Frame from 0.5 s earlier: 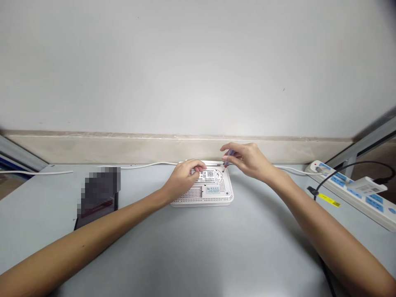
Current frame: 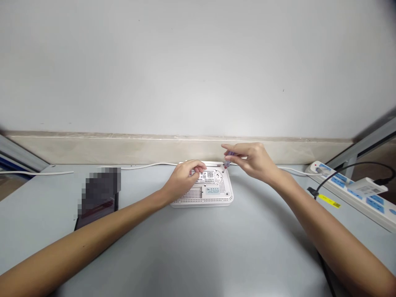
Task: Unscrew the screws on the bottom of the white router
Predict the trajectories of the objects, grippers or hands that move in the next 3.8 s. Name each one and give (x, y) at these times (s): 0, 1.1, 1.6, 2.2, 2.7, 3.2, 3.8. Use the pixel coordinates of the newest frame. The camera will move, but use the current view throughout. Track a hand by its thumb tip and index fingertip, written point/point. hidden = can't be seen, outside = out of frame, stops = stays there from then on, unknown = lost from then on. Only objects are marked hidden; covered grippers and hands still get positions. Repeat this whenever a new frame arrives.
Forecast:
right hand: (228, 156)/(220, 148) (234, 155)/(223, 156) (229, 154)/(222, 148) (228, 154)/(220, 146) (227, 155)/(219, 146) (226, 158)/(216, 150) (227, 155)/(220, 149)

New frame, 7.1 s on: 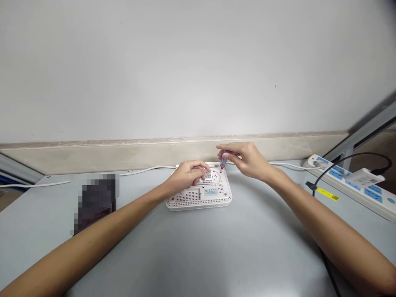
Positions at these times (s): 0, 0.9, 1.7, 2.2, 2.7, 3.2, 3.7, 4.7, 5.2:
right hand: (225, 155)/(214, 150) (224, 154)/(215, 147) (224, 157)/(212, 151) (222, 155)/(222, 155) (221, 157)/(223, 158) (219, 161)/(215, 157) (222, 164)/(213, 157) (226, 163)/(216, 156) (222, 161)/(217, 156)

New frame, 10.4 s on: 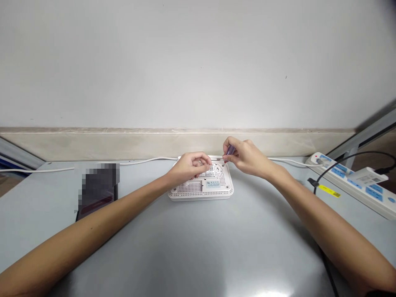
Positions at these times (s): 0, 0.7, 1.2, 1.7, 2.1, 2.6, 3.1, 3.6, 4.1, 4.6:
left hand: (212, 167)/(210, 166) (212, 167)/(211, 166) (212, 167)/(210, 166) (213, 166)/(211, 166) (211, 166)/(211, 165) (212, 166)/(211, 165) (211, 166)/(211, 165) (211, 166)/(211, 165) (211, 163)/(212, 163) (216, 176)/(218, 167)

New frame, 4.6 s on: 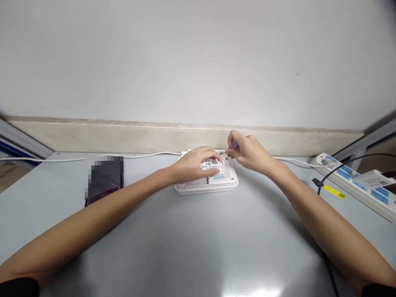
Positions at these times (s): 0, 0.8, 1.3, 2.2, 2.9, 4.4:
small purple-handled screwdriver: (233, 148) (234, 145) (233, 149) (234, 145) (238, 142) (237, 149)
left hand: (219, 172)/(222, 163) (208, 193)/(218, 162) (214, 165)/(215, 162) (211, 163)/(215, 160) (173, 162)/(168, 165) (171, 179)/(165, 174)
right hand: (230, 151)/(231, 148) (229, 150)/(230, 146) (233, 153)/(225, 145) (229, 147)/(227, 139) (232, 145)/(236, 155) (228, 153)/(237, 166)

